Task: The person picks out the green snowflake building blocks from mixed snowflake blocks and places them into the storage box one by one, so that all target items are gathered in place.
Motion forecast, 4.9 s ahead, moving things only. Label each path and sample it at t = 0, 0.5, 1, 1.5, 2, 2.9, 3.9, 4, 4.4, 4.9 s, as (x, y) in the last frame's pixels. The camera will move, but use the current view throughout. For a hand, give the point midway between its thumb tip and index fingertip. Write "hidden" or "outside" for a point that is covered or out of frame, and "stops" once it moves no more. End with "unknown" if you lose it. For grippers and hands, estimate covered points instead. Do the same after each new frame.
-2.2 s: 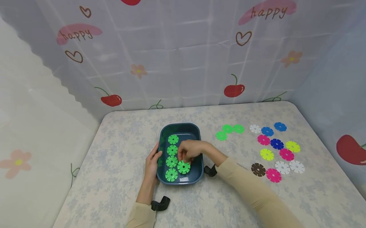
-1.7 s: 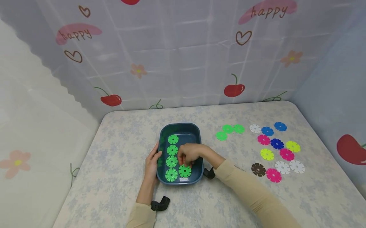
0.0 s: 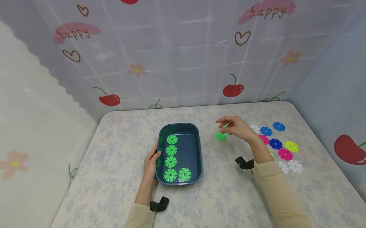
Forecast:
green snowflake block: (238, 129) (238, 129) (238, 129) (238, 128) (239, 127) (206, 127) (181, 154) (181, 156) (182, 159) (184, 160)
right hand: (219, 126) (243, 121) (240, 126) (240, 128) (243, 124) (210, 123) (181, 150) (181, 152) (183, 154) (185, 156)

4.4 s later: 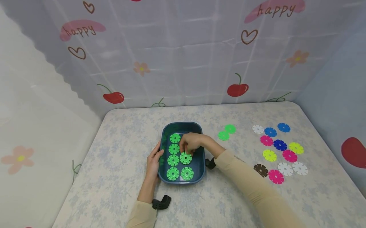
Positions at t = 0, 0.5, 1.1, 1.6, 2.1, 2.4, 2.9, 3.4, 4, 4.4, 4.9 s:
right hand: (186, 153) (188, 155) (189, 155) (184, 146) (215, 121) (232, 116) (238, 120) (234, 124) (232, 128) (235, 127) (237, 125)

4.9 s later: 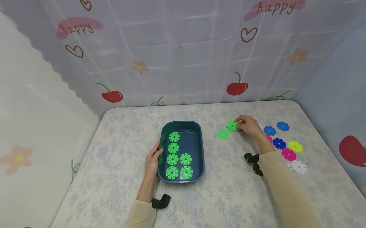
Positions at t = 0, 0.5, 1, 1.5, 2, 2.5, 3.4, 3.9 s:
green snowflake block: (232, 126) (230, 119) (201, 120) (185, 136) (184, 143) (185, 146) stops
right hand: (237, 124) (234, 117) (205, 117) (185, 132) (184, 138) (186, 141) (187, 142) (185, 139)

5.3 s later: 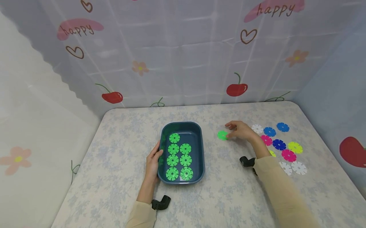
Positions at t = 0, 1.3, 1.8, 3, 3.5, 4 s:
green snowflake block: (223, 135) (223, 134) (223, 134) (187, 127) (186, 133) (185, 137)
right hand: (227, 131) (227, 135) (227, 132) (189, 123) (187, 127) (185, 130)

